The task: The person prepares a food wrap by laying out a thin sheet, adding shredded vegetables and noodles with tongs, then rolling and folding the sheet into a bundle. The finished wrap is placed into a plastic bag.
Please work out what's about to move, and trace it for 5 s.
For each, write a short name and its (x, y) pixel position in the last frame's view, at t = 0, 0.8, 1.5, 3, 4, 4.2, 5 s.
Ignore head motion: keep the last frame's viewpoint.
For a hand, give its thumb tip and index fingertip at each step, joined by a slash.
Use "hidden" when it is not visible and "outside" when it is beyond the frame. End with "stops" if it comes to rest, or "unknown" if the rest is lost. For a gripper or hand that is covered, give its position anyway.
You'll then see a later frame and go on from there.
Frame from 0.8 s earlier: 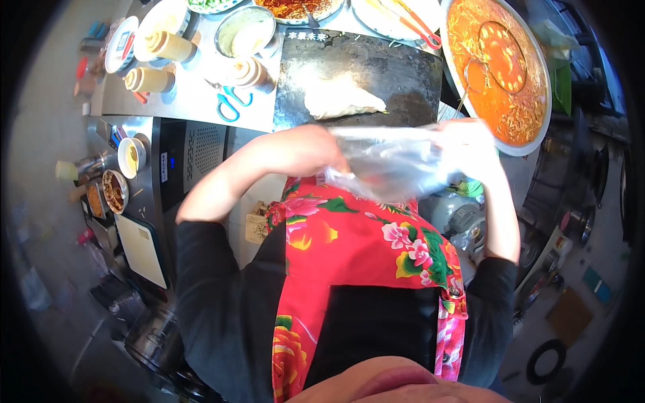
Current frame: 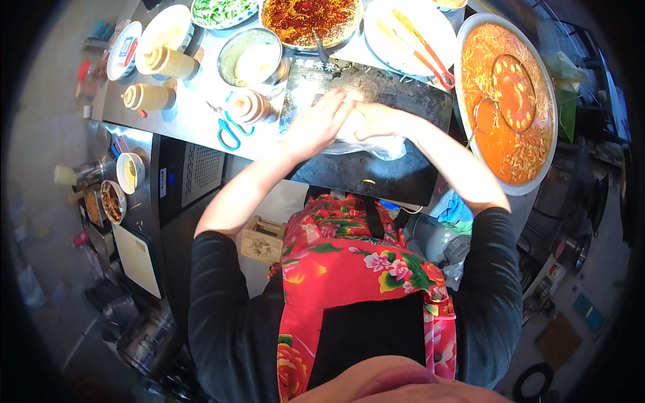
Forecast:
folded food wrap: (345, 123) (375, 163) (398, 152) (444, 184) outside outside hidden
clear plastic bag: (365, 143) (385, 151) (407, 154) (425, 162) outside hidden hidden
left hand: (332, 138)/(351, 103) (388, 165)/(398, 149) (385, 128)/(408, 133) (437, 129)/(438, 114) unknown
right hand: (358, 145)/(345, 120) (412, 226)/(400, 178) (440, 179)/(433, 160) (453, 125)/(455, 84) (491, 199)/(493, 192) (487, 190)/(487, 182) (226, 282)/(220, 271)

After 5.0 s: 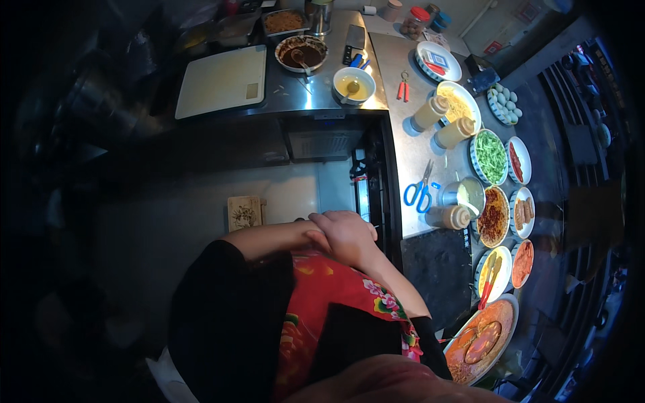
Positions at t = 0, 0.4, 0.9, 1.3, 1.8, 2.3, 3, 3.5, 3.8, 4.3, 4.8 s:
left hand: (358, 236)/(361, 234) (290, 197)/(296, 188) (263, 174)/(268, 168) (248, 195)/(251, 196) (233, 262)/(243, 263) (229, 305)/(230, 298) (138, 272)/(141, 267) (101, 235)/(106, 230) (92, 227)/(97, 221) (97, 242)/(99, 243) (114, 227)/(117, 227)
right hand: (317, 235)/(318, 222) (331, 200)/(329, 201) (339, 193)/(340, 195) (319, 158)/(317, 157) (234, 242)/(240, 238) (215, 292)/(217, 281) (128, 262)/(133, 262) (95, 233)/(99, 231) (94, 223)/(97, 218) (62, 159)/(64, 162) unknown

